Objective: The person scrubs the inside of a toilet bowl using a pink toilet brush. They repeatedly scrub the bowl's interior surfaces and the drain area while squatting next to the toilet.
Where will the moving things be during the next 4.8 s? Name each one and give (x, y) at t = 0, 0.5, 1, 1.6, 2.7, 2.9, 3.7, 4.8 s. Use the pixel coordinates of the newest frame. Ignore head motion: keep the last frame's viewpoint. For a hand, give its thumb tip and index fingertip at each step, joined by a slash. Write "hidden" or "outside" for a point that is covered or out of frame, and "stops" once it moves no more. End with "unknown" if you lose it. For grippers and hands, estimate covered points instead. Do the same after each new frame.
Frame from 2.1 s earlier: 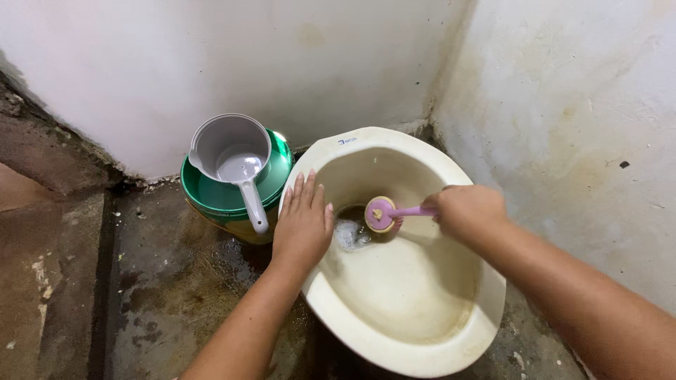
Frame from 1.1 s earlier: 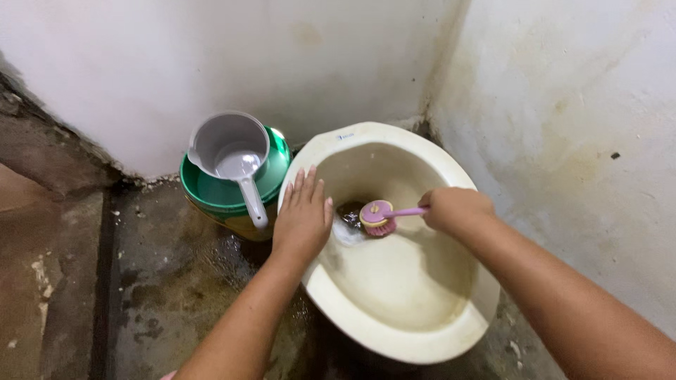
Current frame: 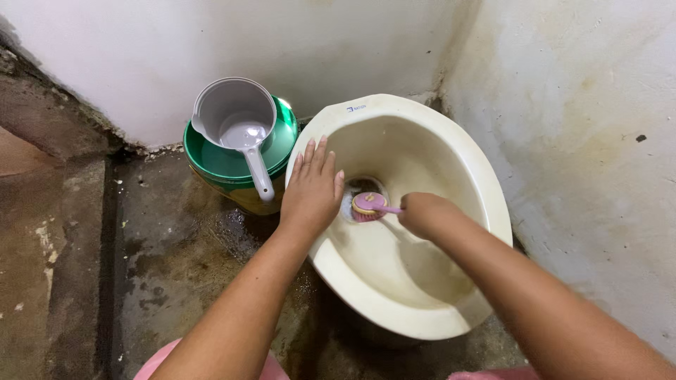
pink toilet brush: (379, 208) (372, 209) (362, 191) (359, 201) (366, 205) (367, 205) (387, 206) (392, 190)
right hand: (404, 218)/(406, 217) (395, 216)/(396, 215) (379, 193)/(384, 199) (379, 211)/(381, 223) (393, 215)/(387, 212) (394, 216)/(390, 216) (424, 217)/(416, 213) (437, 193)/(419, 187)

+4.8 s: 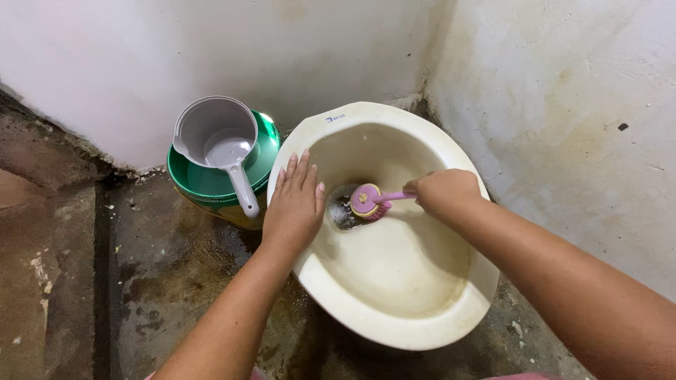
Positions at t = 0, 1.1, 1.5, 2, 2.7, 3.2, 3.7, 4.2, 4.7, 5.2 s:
pink toilet brush: (380, 198) (379, 191) (364, 195) (369, 188) (360, 194) (366, 180) (354, 194) (351, 185) (353, 193) (360, 188)
right hand: (426, 199)/(407, 194) (426, 189)/(408, 188) (404, 189)/(387, 188) (412, 177)/(394, 178) (396, 184)/(380, 187) (419, 169)/(392, 170) (389, 179)/(373, 183) (399, 166)/(375, 172) (391, 175)/(373, 180) (405, 182)/(388, 177)

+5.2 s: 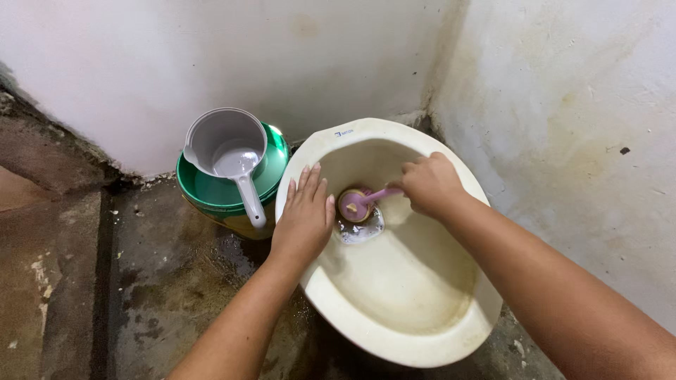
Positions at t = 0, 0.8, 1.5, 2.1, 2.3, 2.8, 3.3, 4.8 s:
pink toilet brush: (365, 201) (369, 208) (381, 228) (356, 229) (358, 229) (353, 230) (353, 226) (353, 222)
right hand: (410, 195)/(393, 190) (411, 216)/(394, 205) (415, 232)/(413, 230) (373, 242)/(378, 241) (378, 242)/(380, 242) (381, 246)/(375, 252) (364, 238)/(363, 247) (377, 236)/(376, 239)

